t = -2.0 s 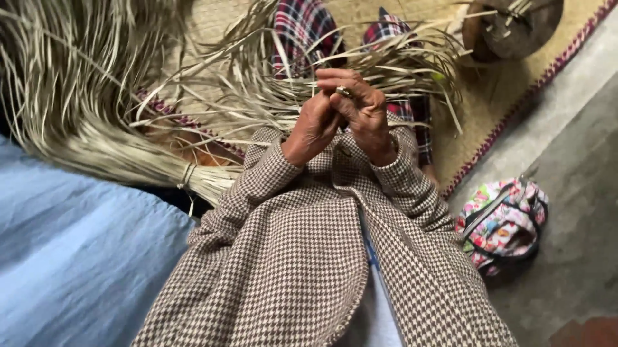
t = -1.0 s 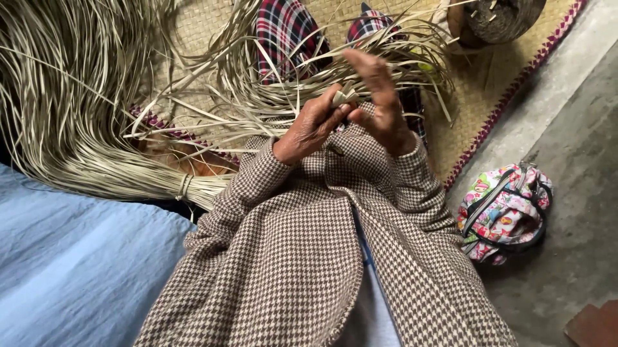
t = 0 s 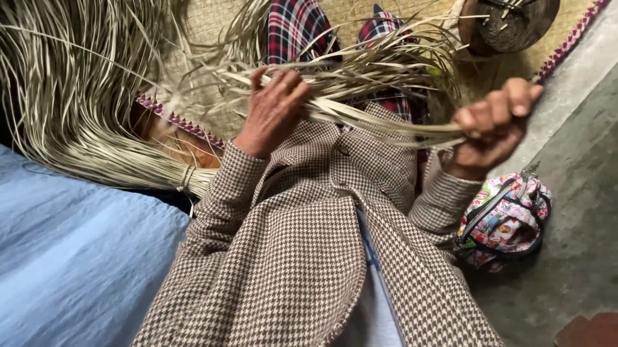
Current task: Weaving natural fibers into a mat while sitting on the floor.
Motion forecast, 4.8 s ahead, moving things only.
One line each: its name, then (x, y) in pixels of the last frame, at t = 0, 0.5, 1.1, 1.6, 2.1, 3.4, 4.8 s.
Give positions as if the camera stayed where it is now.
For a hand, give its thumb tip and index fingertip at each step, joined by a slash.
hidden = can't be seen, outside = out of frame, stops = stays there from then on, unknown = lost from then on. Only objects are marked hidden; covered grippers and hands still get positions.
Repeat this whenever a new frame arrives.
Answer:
thin bunch of pale fiber strips: (333, 110) (299, 133) (321, 145) (298, 118) (289, 133) (310, 128) (320, 125)
thick loose bundle of fiber strips: (343, 79) (343, 79) (343, 79) (343, 79) (343, 79) (343, 79) (362, 74)
left hand: (304, 98)/(305, 90) (372, 174)/(379, 119) (318, 129)/(297, 134) (170, 89)/(178, 95) (176, 139)/(143, 90) (295, 136)/(292, 131) (340, 101)/(325, 51)
right hand: (537, 87)/(522, 113) (482, 91)/(468, 113) (540, 94)/(535, 111) (520, 100)/(519, 111) (465, 96)/(458, 106) (485, 93)/(506, 99) (439, 72)/(434, 65)

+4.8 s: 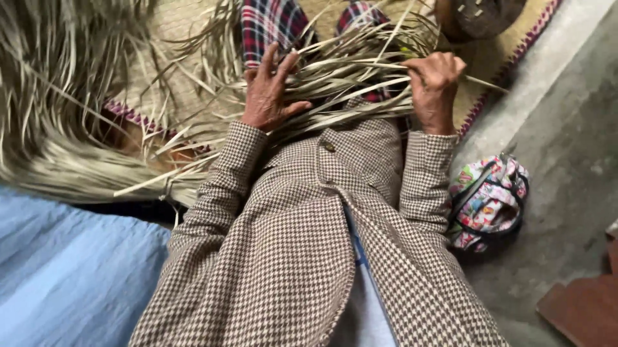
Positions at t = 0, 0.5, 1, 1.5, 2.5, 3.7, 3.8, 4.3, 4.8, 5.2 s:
thick loose bundle of fiber strips: (333, 77) (319, 75) (319, 75) (320, 74) (313, 76) (300, 78) (301, 78) (306, 74) (311, 67) (317, 60)
left hand: (314, 104)/(295, 55) (308, 101)/(287, 77) (309, 100)/(288, 74) (304, 97)/(282, 81) (291, 85)/(281, 77) (227, 61)/(225, 27) (231, 54)/(216, 11) (226, 39)/outside outside outside
right hand: (408, 71)/(403, 64) (357, 93)/(360, 59) (387, 82)/(388, 78) (436, 89)/(438, 85) (335, 86)/(333, 82) (288, 105)/(295, 112) (288, 106)/(296, 113) (288, 107)/(293, 112) (292, 104)/(291, 103) (293, 97)/(285, 97)

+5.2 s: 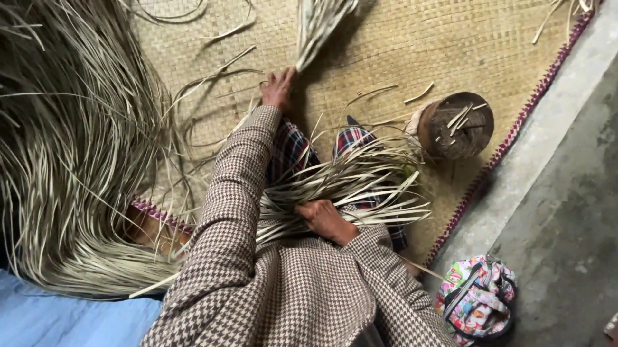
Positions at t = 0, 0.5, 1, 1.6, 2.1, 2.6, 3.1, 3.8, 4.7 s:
thick loose bundle of fiber strips: (328, 183) (324, 191) (318, 223) (300, 268) (292, 270) (299, 239) (293, 248) (295, 249) (295, 241)
small tapered bundle of fiber strips: (317, 27) (347, 69) (339, 84) (307, 157) stops
left hand: (283, 99)/(296, 68) (295, 107)/(292, 80) (253, 138)/(257, 122) (243, 174)/(249, 167) (254, 204)/(256, 208) (250, 200)/(256, 196) (254, 209)/(253, 206) (253, 210)/(253, 200) (254, 209)/(253, 206)
right hand: (306, 212)/(299, 211) (299, 217)/(295, 215) (300, 225)/(293, 219) (301, 234)/(305, 236) (301, 265)/(312, 267) (413, 261)/(411, 257) (360, 229)/(361, 221) (263, 205)/(267, 205) (426, 199)/(437, 196)

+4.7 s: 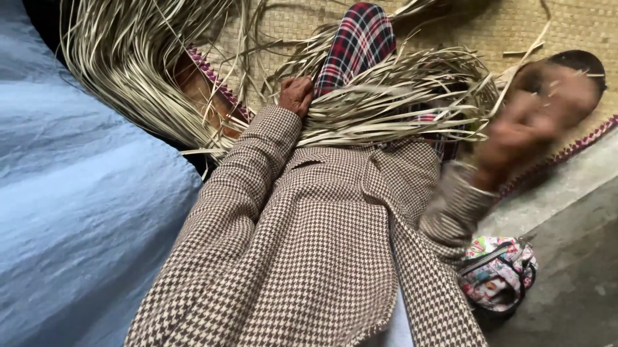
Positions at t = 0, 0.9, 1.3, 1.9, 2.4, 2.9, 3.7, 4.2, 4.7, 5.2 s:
single long pale fiber strip: hidden (375, 82) (379, 7) (361, 50) (366, 77) (335, 139) (377, 108) (381, 102) (378, 99) (382, 89)
left hand: (310, 95)/(311, 91) (304, 88)/(308, 89) (296, 60)/(300, 67) (202, 28)/(206, 21) (389, 127)/(392, 113) (382, 89)/(406, 91) (367, 87)/(376, 92) (325, 55)/(331, 56) (286, 38)/(293, 42) (282, 43)/(291, 44)
right hand: (527, 102)/(554, 88) (426, 77)/(428, 78) (433, 68)/(431, 62) (523, 79)/(524, 78) (460, 76)/(458, 71) (375, 118)/(378, 114) (378, 129)/(381, 131) (441, 154)/(435, 155) (486, 180)/(484, 179) (507, 183)/(515, 175)

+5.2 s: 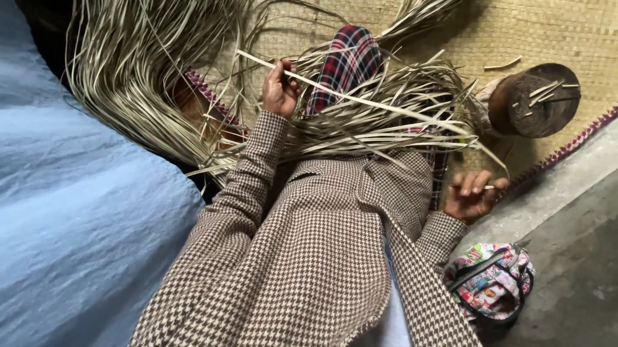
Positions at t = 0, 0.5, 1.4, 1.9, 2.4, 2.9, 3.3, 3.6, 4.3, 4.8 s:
single long pale fiber strip: (372, 103) (349, 106) (318, 109) (335, 124) (345, 122) (355, 133) (356, 132) (355, 132) (362, 133) (347, 131)
single long pale fiber strip: hidden (457, 135) (350, 126) (356, 132) (352, 128) (358, 135) (359, 135) (358, 135) (365, 135) (352, 133)
left hand: (278, 63)/(286, 64) (276, 55)/(285, 58) (217, 45)/(218, 42) (227, 74)/(228, 75) (211, 85)/(215, 83) (226, 85)/(226, 84) (227, 90)/(232, 88) (225, 92)/(229, 90) (216, 97)/(221, 94) (207, 100)/(210, 96)
right hand: (495, 190)/(501, 182) (476, 184)/(477, 178) (501, 193)/(491, 196) (502, 175)/(499, 173) (490, 148)/(490, 154) (484, 153)/(497, 148) (512, 147)/(507, 141) (517, 143)/(522, 134) (518, 144)/(514, 140) (516, 144)/(508, 149)

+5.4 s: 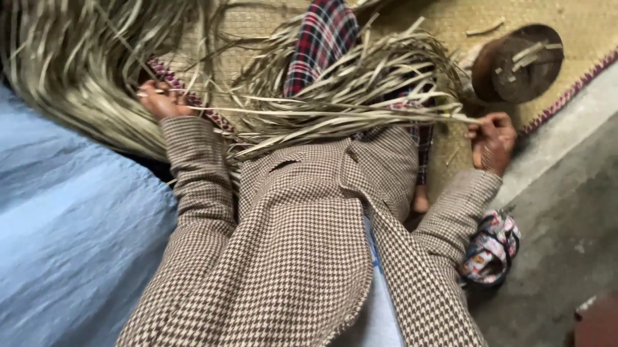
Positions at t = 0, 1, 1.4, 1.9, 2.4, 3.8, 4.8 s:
thin bunch of pale fiber strips: (295, 135) (295, 135) (295, 135) (336, 134) (347, 143) (358, 135) (358, 135)
thick loose bundle of fiber strips: (343, 82) (343, 82) (343, 82) (357, 87) (361, 94) (370, 88) (381, 88)
single long pale fiber strip: (314, 113) (343, 126) (353, 125) hidden hidden hidden hidden
single long pale fiber strip: (319, 115) (346, 128) (356, 128) hidden hidden hidden hidden
left hand: (146, 86)/(151, 83) (340, 105)/(360, 90) (372, 137)/(384, 122) (354, 92)/(351, 74) (350, 111)/(343, 93) (347, 122)/(358, 92) (363, 125)/(361, 94)
right hand: (486, 121)/(490, 122) (470, 123)/(474, 124) (472, 115)/(479, 110) (362, 109)/(372, 105) (375, 127)/(383, 125) (380, 94)/(390, 97) (387, 80)/(391, 77)

